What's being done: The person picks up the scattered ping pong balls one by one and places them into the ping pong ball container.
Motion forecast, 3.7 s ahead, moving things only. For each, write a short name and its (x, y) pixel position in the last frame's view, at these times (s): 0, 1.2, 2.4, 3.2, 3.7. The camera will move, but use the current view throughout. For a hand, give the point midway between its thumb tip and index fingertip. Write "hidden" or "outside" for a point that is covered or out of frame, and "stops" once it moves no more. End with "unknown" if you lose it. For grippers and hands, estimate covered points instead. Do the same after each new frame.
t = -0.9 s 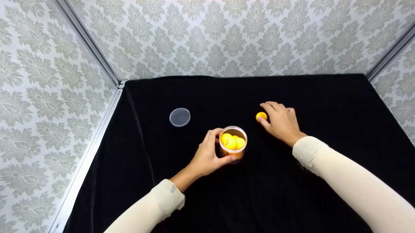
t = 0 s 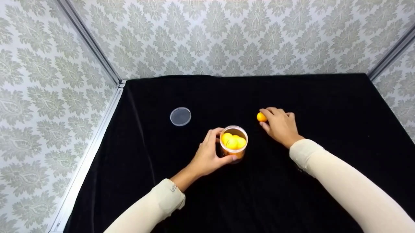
orange ping pong ball: (262, 117) (262, 117) (261, 113) (247, 119) (239, 127)
right hand: (256, 115) (257, 115) (255, 112) (242, 118) (234, 125)

